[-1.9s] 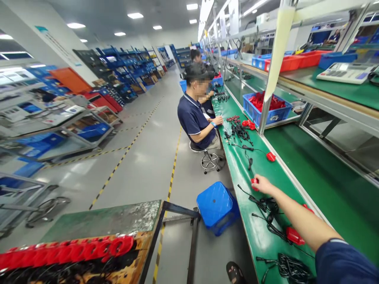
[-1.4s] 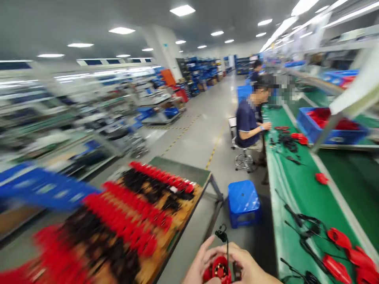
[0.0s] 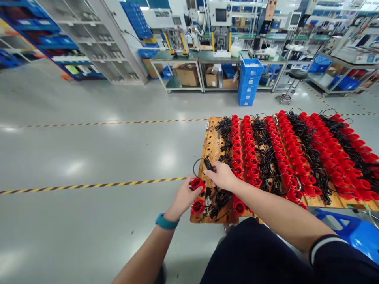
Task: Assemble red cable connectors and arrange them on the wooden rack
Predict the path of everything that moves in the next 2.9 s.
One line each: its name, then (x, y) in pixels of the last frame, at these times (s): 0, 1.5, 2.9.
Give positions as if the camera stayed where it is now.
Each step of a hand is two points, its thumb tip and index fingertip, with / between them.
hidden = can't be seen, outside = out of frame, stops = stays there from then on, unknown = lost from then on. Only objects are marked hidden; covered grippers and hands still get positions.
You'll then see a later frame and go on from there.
left hand: (202, 187)/(198, 181) (204, 194)/(198, 192) unknown
right hand: (205, 171)/(209, 171) (215, 193)/(217, 194) outside

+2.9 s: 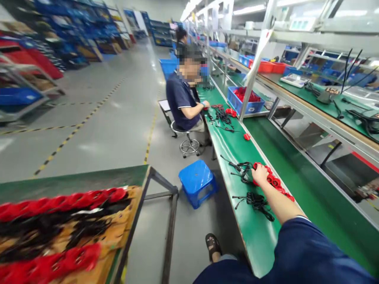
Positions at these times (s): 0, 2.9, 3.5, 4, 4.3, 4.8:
red connector with black cable: (257, 169) outside hidden hidden hidden hidden

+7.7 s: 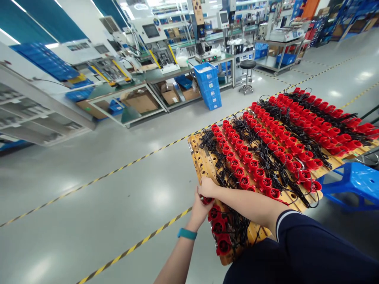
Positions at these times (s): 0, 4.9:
left hand: (214, 200)/(202, 187) (245, 121)/(222, 120)

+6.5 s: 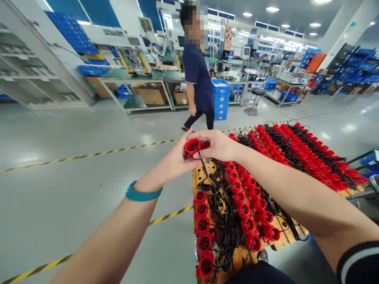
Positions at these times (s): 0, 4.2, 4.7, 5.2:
red connector with black cable: (194, 148) hidden hidden (198, 182)

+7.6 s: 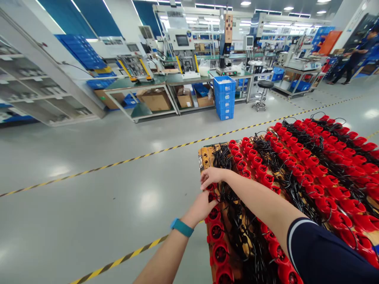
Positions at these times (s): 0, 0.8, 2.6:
left hand: (217, 201)/(216, 198) (212, 198)/(208, 196) unknown
right hand: (202, 191)/(201, 183) (208, 188)/(204, 189) (332, 271)/(313, 283)

